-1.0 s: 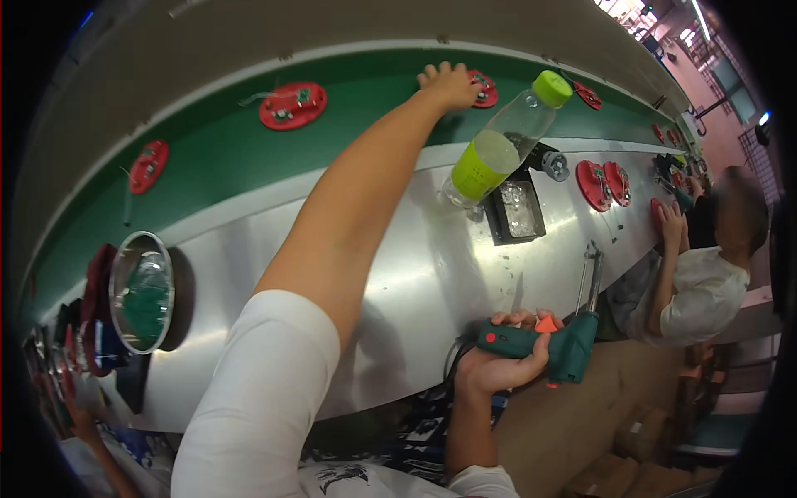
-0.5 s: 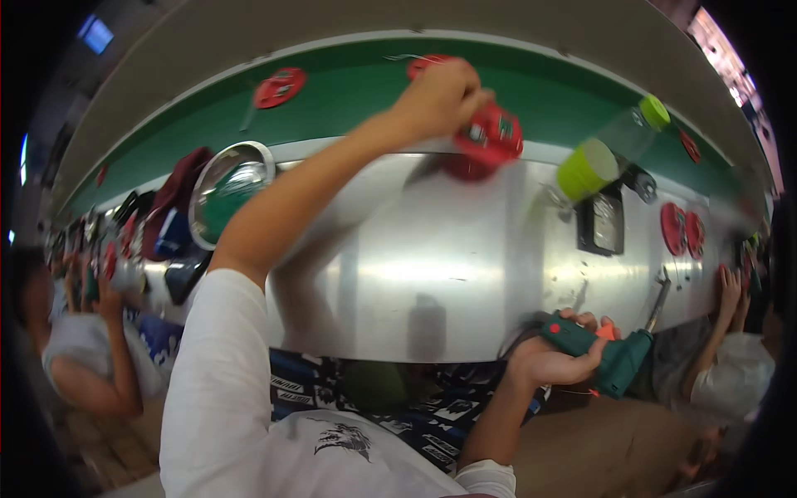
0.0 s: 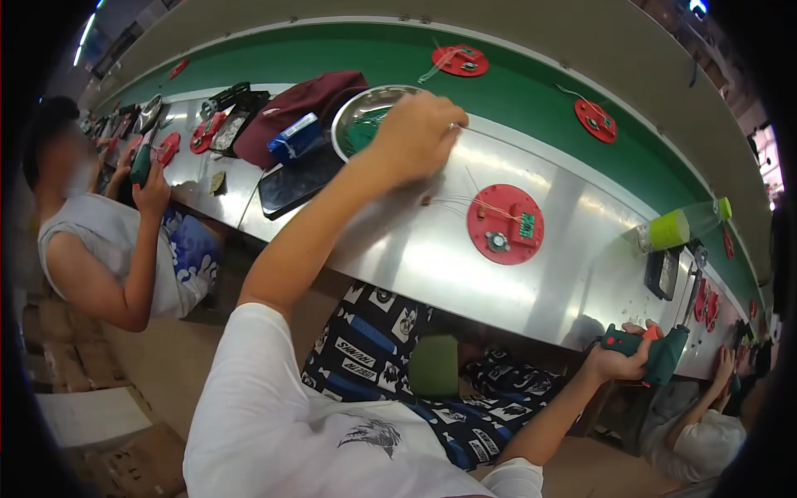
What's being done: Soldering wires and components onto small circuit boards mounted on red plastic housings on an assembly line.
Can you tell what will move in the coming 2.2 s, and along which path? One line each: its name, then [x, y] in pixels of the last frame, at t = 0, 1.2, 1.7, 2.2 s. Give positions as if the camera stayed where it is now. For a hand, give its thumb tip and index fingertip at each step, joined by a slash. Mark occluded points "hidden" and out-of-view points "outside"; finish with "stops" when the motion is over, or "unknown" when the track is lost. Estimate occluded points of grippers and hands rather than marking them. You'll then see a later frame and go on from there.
green soldering gun with orange trigger: [660, 352] [669, 312] [677, 321] [620, 325]
left hand: [456, 140]/[461, 133] [440, 103]/[433, 102] [429, 81]/[433, 80] [508, 208]/[517, 201]
right hand: [651, 339]/[655, 323] [658, 311]/[655, 302] [662, 318]/[662, 305] [594, 328]/[610, 299]

